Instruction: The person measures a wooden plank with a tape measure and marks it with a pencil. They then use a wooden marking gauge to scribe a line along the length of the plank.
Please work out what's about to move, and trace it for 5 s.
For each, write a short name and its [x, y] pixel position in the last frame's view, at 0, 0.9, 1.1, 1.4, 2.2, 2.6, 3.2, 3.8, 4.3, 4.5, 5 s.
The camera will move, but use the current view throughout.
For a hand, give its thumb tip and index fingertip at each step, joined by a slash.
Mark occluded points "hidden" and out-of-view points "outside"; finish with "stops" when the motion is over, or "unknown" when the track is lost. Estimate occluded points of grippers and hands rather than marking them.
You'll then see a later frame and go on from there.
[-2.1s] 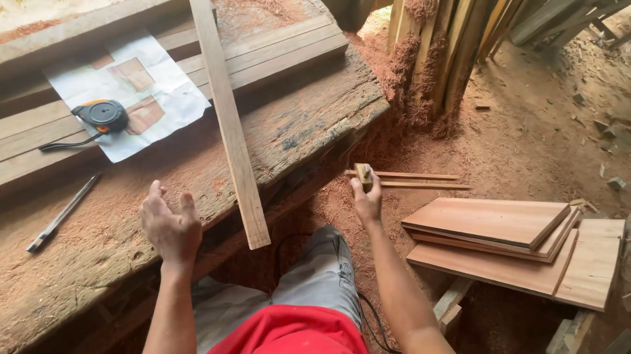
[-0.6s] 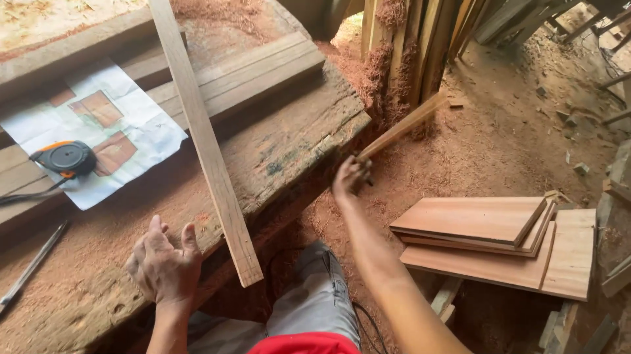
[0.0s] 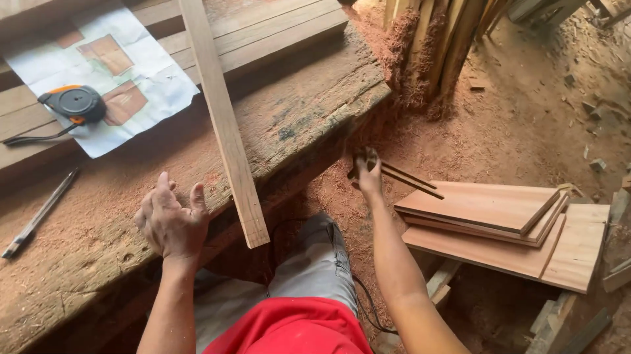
wooden marking gauge with two rods: [367, 161] [330, 175] [344, 174] [365, 186] [293, 215] [332, 201] [381, 212] [408, 90] [454, 54] [478, 24] [451, 65]
long narrow wooden plank: [222, 116] [222, 116] [222, 116] [222, 116] [222, 141] [251, 141] [244, 151] [221, 160] [223, 142] stops
left hand: [197, 184]/[162, 175] [203, 187]/[170, 176] [200, 186]/[168, 177] [205, 210]/[193, 202] [241, 204]/[263, 192] [258, 177]/[277, 152] [240, 188]/[275, 169] [214, 217]/[243, 198] [220, 219]/[243, 200] [221, 222]/[244, 203] [229, 217]/[254, 200]
right hand: [357, 154]/[365, 149] [317, 185]/[322, 181] [337, 181]/[334, 176] [379, 195]/[371, 176] [298, 233]/[302, 189] [351, 223]/[340, 154] [395, 251]/[381, 170] [451, 84]/[419, 60] [487, 44]/[473, 28] [502, 24]/[483, 13] [474, 74]/[457, 50]

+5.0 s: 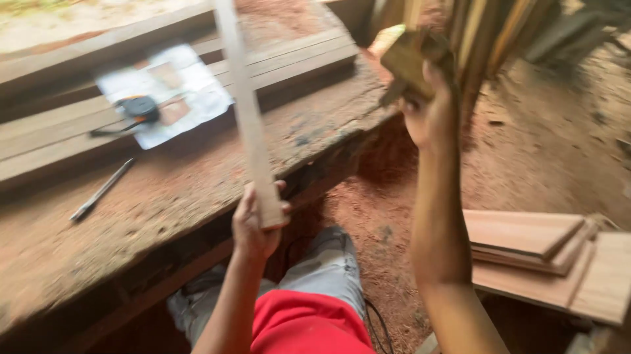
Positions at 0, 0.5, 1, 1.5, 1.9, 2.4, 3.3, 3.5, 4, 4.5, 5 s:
wooden marking gauge with two rods: [414, 65] [312, 176] [320, 166] [316, 165] [315, 164] [313, 165] [434, 67] [422, 69] [426, 65] [421, 76] [305, 182]
long narrow wooden plank: [246, 108] [256, 105] [265, 109] [261, 106] [261, 104] [262, 105] [247, 109] [249, 110] [247, 109] [249, 109] [255, 116]
left hand: [247, 187]/[267, 178] [260, 168]/[281, 154] [259, 145]/[284, 134] [254, 140]/[281, 128] [254, 140]/[281, 129] [254, 141]/[281, 130] [237, 177]/[261, 169] [239, 177]/[262, 169] [238, 177]/[262, 168] [242, 174]/[266, 164] [253, 165]/[280, 157]
right hand: [428, 68]/[419, 56] [319, 195]/[323, 154] [330, 174]/[328, 134] [327, 175]/[325, 132] [327, 177]/[326, 133] [325, 177]/[325, 134] [451, 67]/[441, 60] [438, 62]/[429, 55] [440, 61]/[430, 54] [432, 83]/[423, 71] [313, 201]/[318, 159]

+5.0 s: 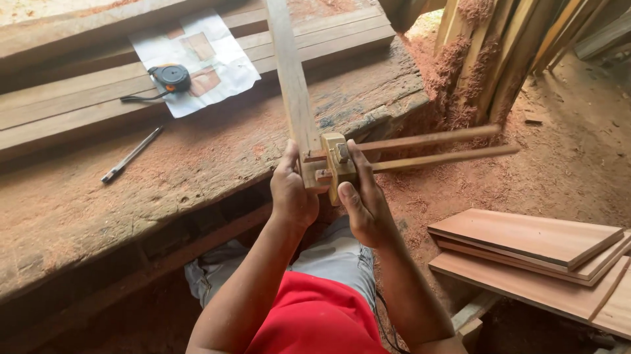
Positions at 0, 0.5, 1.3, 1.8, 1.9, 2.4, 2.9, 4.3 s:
wooden marking gauge with two rods: [340, 163] [346, 156] [341, 125] [340, 107] [338, 109] [333, 129] [330, 132] [310, 140]
long narrow wooden plank: [295, 91] [296, 96] [297, 87] [298, 86] [297, 86] [282, 83] [278, 79] [272, 75]
left hand: [288, 142]/[315, 136] [288, 124]/[313, 116] [287, 120]/[311, 110] [281, 105]/[301, 90] [281, 106]/[303, 90] [292, 145]/[286, 109] [285, 158]/[283, 114] [268, 169]/[280, 136]
right hand: [348, 183]/[356, 142] [359, 168]/[360, 128] [348, 140]/[354, 102] [348, 128]/[359, 84] [346, 130]/[357, 87] [333, 155]/[355, 117] [327, 156]/[346, 119] [310, 167]/[331, 130]

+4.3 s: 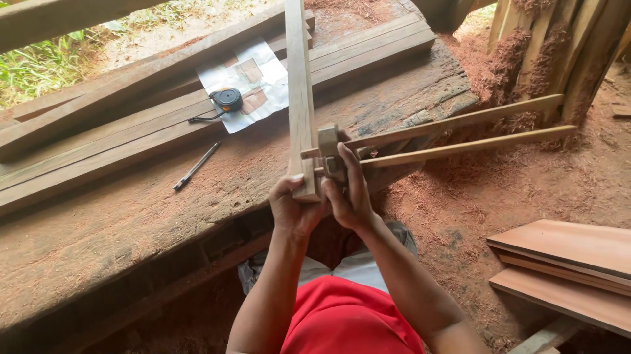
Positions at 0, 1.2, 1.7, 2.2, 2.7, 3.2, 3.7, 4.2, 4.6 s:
wooden marking gauge with two rods: [335, 153] [335, 168] [353, 129] [353, 125] [378, 119] [544, 46] [502, 45] [480, 66] [348, 161]
long narrow wooden plank: [300, 96] [295, 110] [312, 96] [314, 90] [317, 100] [302, 111] [301, 111] [307, 107] [307, 102]
left hand: [299, 182]/[311, 151] [297, 168]/[304, 145] [308, 135]/[309, 121] [306, 125]/[309, 111] [306, 140]/[315, 125] [293, 183]/[296, 164] [293, 185]/[294, 166] [297, 176]/[307, 160] [304, 158]/[311, 137]
right hand: [336, 178]/[355, 142] [339, 186]/[347, 151] [361, 145]/[373, 101] [360, 145]/[366, 99] [395, 131]/[395, 91] [581, 37]/[557, 26] [534, 36]/[513, 23] [503, 87]/[492, 57] [357, 184]/[366, 140]

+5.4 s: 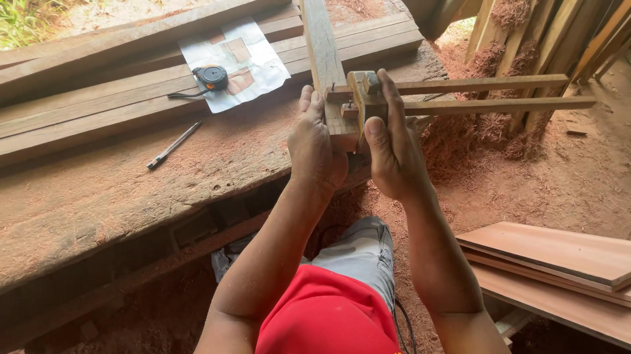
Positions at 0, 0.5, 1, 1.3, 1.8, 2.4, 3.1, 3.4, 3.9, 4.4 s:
wooden marking gauge with two rods: [368, 101] [521, 46] [511, 42] [514, 41] [369, 136] [361, 110] [364, 98] [434, 74] [521, 40] [510, 49]
long narrow wooden plank: [326, 67] [289, 86] [295, 79] [297, 80] [315, 70] [321, 69] [326, 78] [308, 95] [299, 81] [304, 83]
left hand: [313, 96]/[312, 85] [266, 135]/[277, 122] [270, 150]/[280, 132] [274, 151]/[281, 133] [305, 137]/[309, 117] [311, 108]/[313, 89] [310, 94]/[311, 79] [288, 116]/[303, 105] [268, 135]/[284, 123] [276, 137]/[290, 125]
right hand: [375, 121]/[386, 73] [544, 51]/[531, 25] [544, 31]/[527, 24] [544, 34]/[526, 24] [379, 157]/[396, 114] [372, 128]/[380, 84] [378, 117]/[382, 71] [448, 99]/[448, 53] [546, 37]/[530, 31] [537, 39]/[521, 30]

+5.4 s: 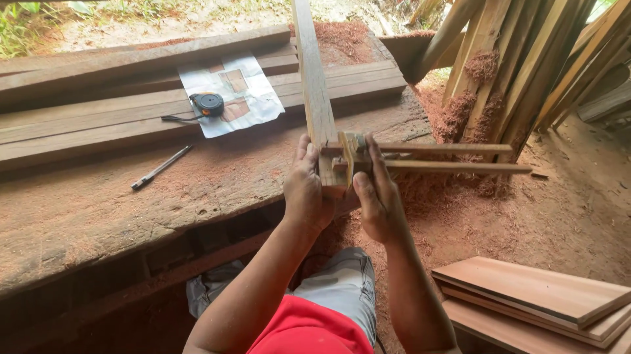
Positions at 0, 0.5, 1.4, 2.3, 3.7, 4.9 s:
wooden marking gauge with two rods: [356, 157] [359, 142] [355, 143] [351, 148] [349, 143] [358, 139]
left hand: [310, 149]/[310, 133] [310, 136]/[310, 121] [306, 136]/[306, 121] [298, 144]/[294, 124] [302, 140]/[306, 127] [313, 131]/[312, 120]
right hand: [361, 173]/[374, 133] [364, 160]/[374, 120] [361, 161]/[372, 123] [355, 169]/[375, 132] [359, 159]/[365, 123] [370, 150]/[374, 117]

